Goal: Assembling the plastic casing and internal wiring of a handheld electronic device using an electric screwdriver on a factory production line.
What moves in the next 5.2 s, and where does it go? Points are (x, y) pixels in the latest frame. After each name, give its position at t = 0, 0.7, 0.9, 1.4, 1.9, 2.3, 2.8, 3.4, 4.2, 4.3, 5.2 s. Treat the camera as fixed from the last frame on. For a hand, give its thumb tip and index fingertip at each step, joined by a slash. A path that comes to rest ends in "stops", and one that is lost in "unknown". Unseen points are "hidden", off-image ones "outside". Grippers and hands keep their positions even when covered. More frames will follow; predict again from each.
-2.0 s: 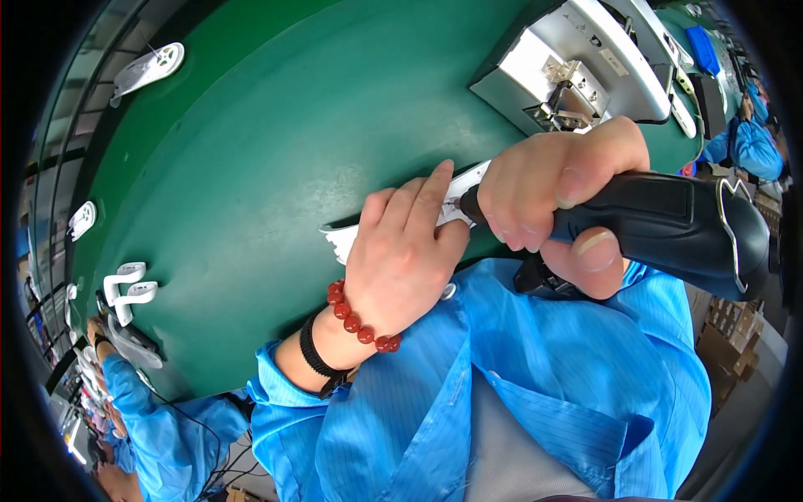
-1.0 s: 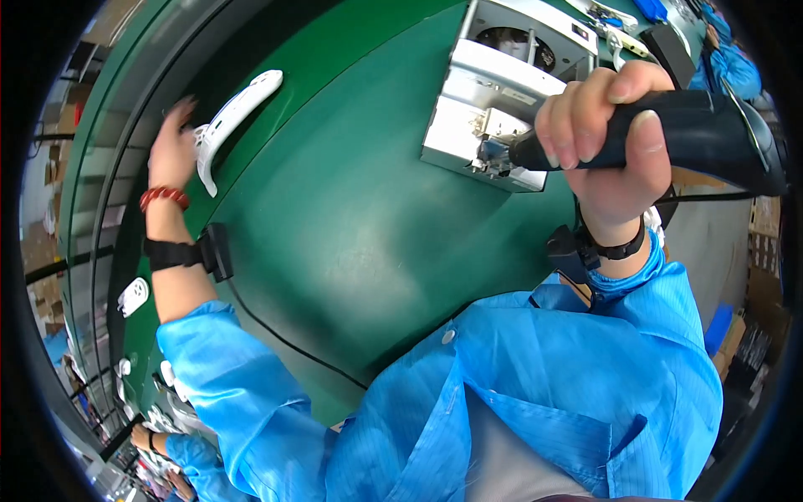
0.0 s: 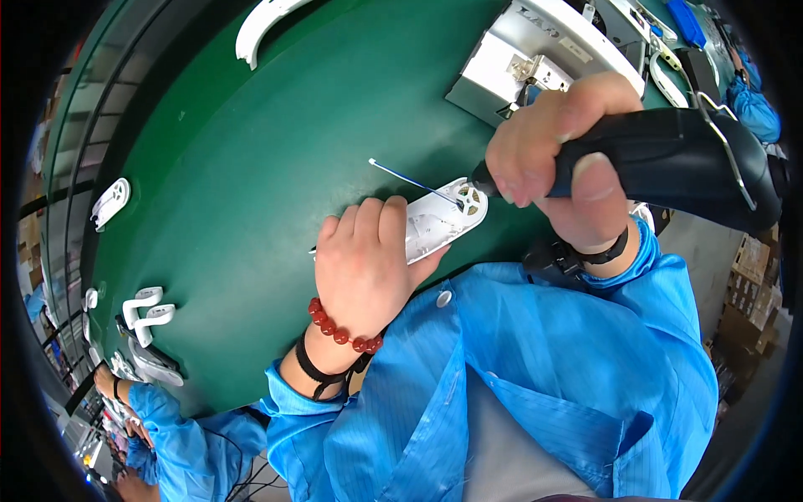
black electric screwdriver: (640, 161) (605, 182) (594, 167) (597, 186) (679, 200) (721, 137) (729, 136) (726, 121) (645, 311) (654, 324) (636, 353)
white plastic casing with wire: (414, 228) (389, 239) (378, 244) (369, 259) (396, 265) (438, 245) (441, 246) (437, 231) (338, 353) (342, 367) (339, 396)
left hand: (432, 247)/(399, 207) (428, 253)/(390, 214) (424, 255)/(386, 216) (419, 261)/(382, 222) (420, 258)/(384, 227) (433, 245)/(399, 212) (434, 243)/(399, 207) (436, 245)/(399, 201) (435, 255)/(424, 248) (428, 257)/(419, 249) (433, 280)/(428, 236)
right hand: (609, 182)/(564, 112) (514, 219)/(496, 147) (516, 208)/(492, 134) (479, 203)/(482, 171) (720, 204)/(668, 157) (734, 121)/(702, 76) (750, 121)/(723, 80) (741, 104)/(706, 60) unknown

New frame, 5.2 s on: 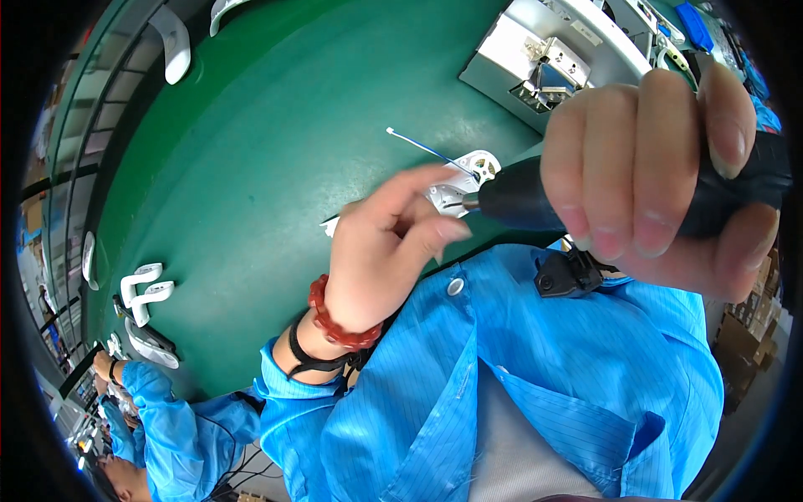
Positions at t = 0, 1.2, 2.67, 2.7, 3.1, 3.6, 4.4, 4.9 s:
black electric screwdriver: (640, 188) (614, 192) (676, 91) (676, 91) (624, 137) (557, 145) (664, 157) (587, 173)
white plastic casing with wire: (427, 195) (432, 187) (442, 185) (441, 186) (428, 195) (418, 200) outside outside
left hand: (458, 219)/(451, 186) (458, 231)/(440, 155) (463, 234)/(436, 160) (462, 235)/(436, 161) (450, 232)/(438, 150) (447, 226)/(434, 158) (315, 53)/outside outside
right hand: (730, 285)/(714, 164) (599, 239)/(586, 168) (707, 92)/(669, 45) (705, 91)/(668, 47) (664, 148)/(617, 89) (531, 172)/(504, 114) (606, 200)/(601, 142) (544, 202)/(541, 165)

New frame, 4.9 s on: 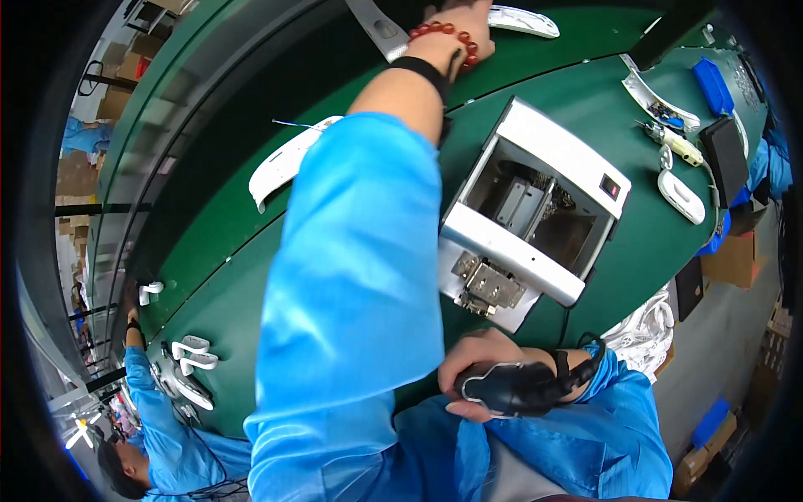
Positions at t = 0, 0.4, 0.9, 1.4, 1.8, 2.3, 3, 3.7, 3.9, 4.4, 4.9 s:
black electric screwdriver: (504, 387) (501, 382) (482, 347) (485, 377) (484, 372) (605, 391) (569, 362) (380, 368) (366, 358) (379, 335) (458, 433)
white plastic casing with wire: (517, 20) (517, 20) (462, 15) (502, 21) (451, 28) (214, 392) (371, 400) stops
white plastic casing with wire: (376, 24) (405, 15) (443, 7) (482, 2) (450, 39) (112, 343) (360, 291) (404, 334) (399, 336) (403, 334) (394, 319)
left hand: (482, 35)/outside (450, 49)/(409, 23) (440, 32)/(414, 22) (478, 38)/(459, 19) (427, 57)/(405, 40) (171, 374)/(165, 355) (327, 344)/(309, 307) (367, 375)/(348, 322) (361, 374)/(345, 326) stops
right hand: (448, 410)/(447, 387) (443, 406)/(445, 379) (433, 392)/(435, 373) (444, 411)/(444, 382) (438, 402)/(442, 380) (660, 393)/(621, 374) (529, 335)/(513, 309) (362, 363)/(359, 322) (344, 348)/(345, 314) (332, 324)/(345, 301) (489, 447)/(441, 416)

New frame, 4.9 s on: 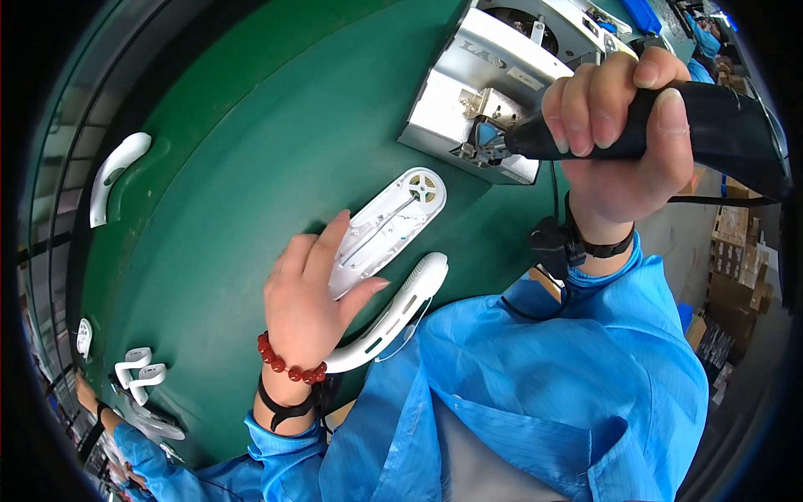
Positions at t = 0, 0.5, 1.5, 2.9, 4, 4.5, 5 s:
black electric screwdriver: (652, 128) (657, 143) (611, 207) (521, 132) (545, 141) (574, 179) (641, 163)
white plastic casing with wire: (380, 233) (383, 243) (385, 242) (376, 231) (369, 233) (169, 118) (144, 141)
white plastic casing with wire: (113, 172) (113, 172) (113, 172) (113, 172) (113, 172) (113, 172) (230, 36)
left hand: (378, 288)/(345, 219) (375, 290)/(345, 226) (375, 291)/(350, 224) (376, 281)/(396, 247) (372, 277)/(392, 242) (202, 81)/(169, 38) (218, 82)/(215, 45)
right hand: (683, 112)/(647, 83) (684, 123)/(640, 93) (531, 226)/(520, 203) (493, 153)/(436, 110) (407, 199)/(404, 140) (512, 212)/(485, 139) (645, 157)/(594, 100)

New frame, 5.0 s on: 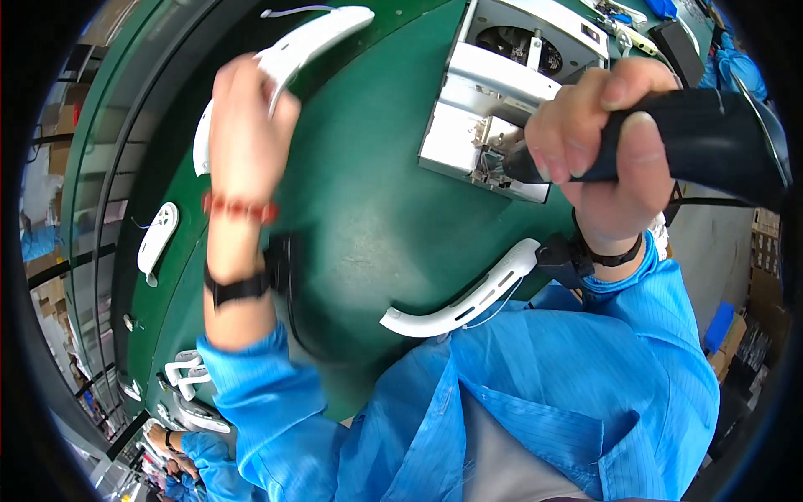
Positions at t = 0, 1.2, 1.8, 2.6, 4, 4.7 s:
black electric screwdriver: (652, 141) (497, 259) (474, 285) (476, 371) (334, 432) (310, 460)
white plastic casing with wire: (296, 53) (393, 315) (369, 328) (303, 332) (299, 353) (290, 356)
left hand: (274, 92)/(266, 59) (409, 330)/(371, 288) (383, 338)/(350, 303) (328, 342)/(287, 313) (341, 390)/(294, 361) (343, 357)/(298, 321)
right hand: (655, 135)/(608, 91) (432, 275)/(409, 227) (325, 312)/(340, 303) (473, 337)/(417, 295) (359, 466)/(296, 416) (324, 493)/(290, 425)

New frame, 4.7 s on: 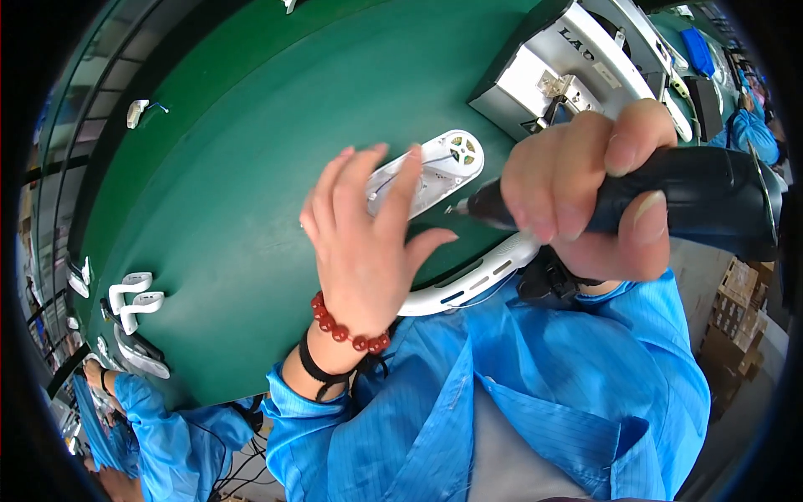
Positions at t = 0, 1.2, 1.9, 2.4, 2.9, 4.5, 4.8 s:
black electric screwdriver: (627, 198) (709, 184) (721, 167) (595, 125) (606, 98) (713, 219) (724, 173)
white plastic casing with wire: (417, 182) (412, 184) (410, 186) (410, 189) (414, 187) outside outside
white plastic casing with wire: (290, 5) hidden hidden hidden hidden outside (306, 231)
left hand: (428, 225)/(413, 157) (409, 224)/(380, 148) (407, 228)/(371, 151) (415, 223)/(372, 144) (421, 220)/(381, 141) (310, 66)/(296, 31) (282, 276)/(248, 236)
right hand: (666, 221)/(619, 146) (759, 197)/(741, 168) (720, 143)/(694, 113) (532, 121)/(509, 81) (453, 113)/(460, 97) (736, 265)/(710, 202) (722, 148)/(703, 97)

